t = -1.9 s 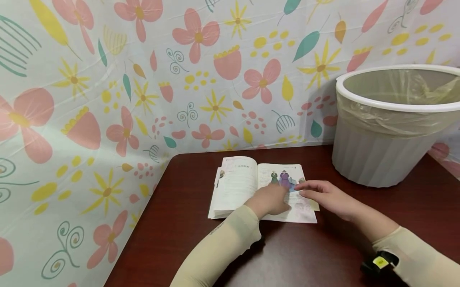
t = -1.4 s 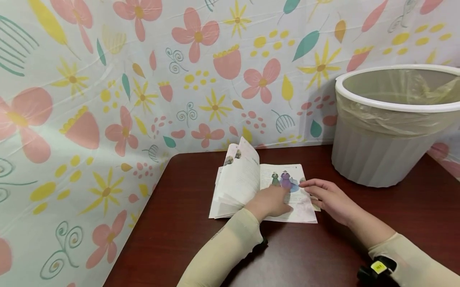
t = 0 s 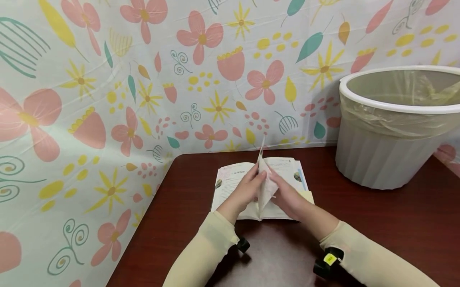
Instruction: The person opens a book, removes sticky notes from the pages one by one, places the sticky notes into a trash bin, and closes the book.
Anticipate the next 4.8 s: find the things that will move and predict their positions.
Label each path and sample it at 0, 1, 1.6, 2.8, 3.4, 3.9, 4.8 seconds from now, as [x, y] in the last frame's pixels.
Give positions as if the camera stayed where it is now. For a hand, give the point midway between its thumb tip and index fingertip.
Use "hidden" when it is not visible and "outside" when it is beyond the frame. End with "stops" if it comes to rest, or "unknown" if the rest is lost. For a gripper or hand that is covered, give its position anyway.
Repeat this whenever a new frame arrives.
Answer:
yellow sticky note: [306, 197] [306, 197] [306, 197] [308, 202] [307, 203] [306, 203] [304, 206]
left hand: [271, 165] [233, 166] [237, 180] unknown
right hand: [272, 169] [251, 221] [262, 200] [311, 193] [318, 199] [312, 198] [310, 205]

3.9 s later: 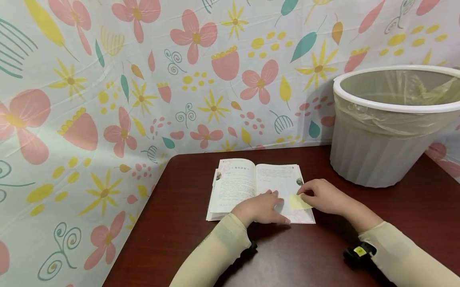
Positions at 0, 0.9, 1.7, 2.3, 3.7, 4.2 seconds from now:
yellow sticky note: [300, 203] [295, 206] [292, 209] [333, 129] hidden hidden
right hand: [307, 197] [305, 204] [303, 203] [341, 111] unknown

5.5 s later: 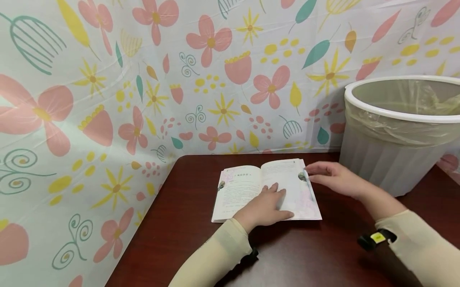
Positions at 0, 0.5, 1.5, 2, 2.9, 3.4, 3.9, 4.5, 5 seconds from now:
paperback book: [264, 191] [268, 193] [260, 190] [253, 192] [255, 196] [255, 195] [256, 194] [258, 190] [286, 183]
left hand: [297, 201] [300, 201] [266, 165] [237, 167] [249, 174] [263, 186] [261, 188] [264, 190] [271, 190]
right hand: [313, 172] [322, 180] [271, 177] [258, 205] [264, 206] [277, 192] [274, 189] [282, 177] [302, 165]

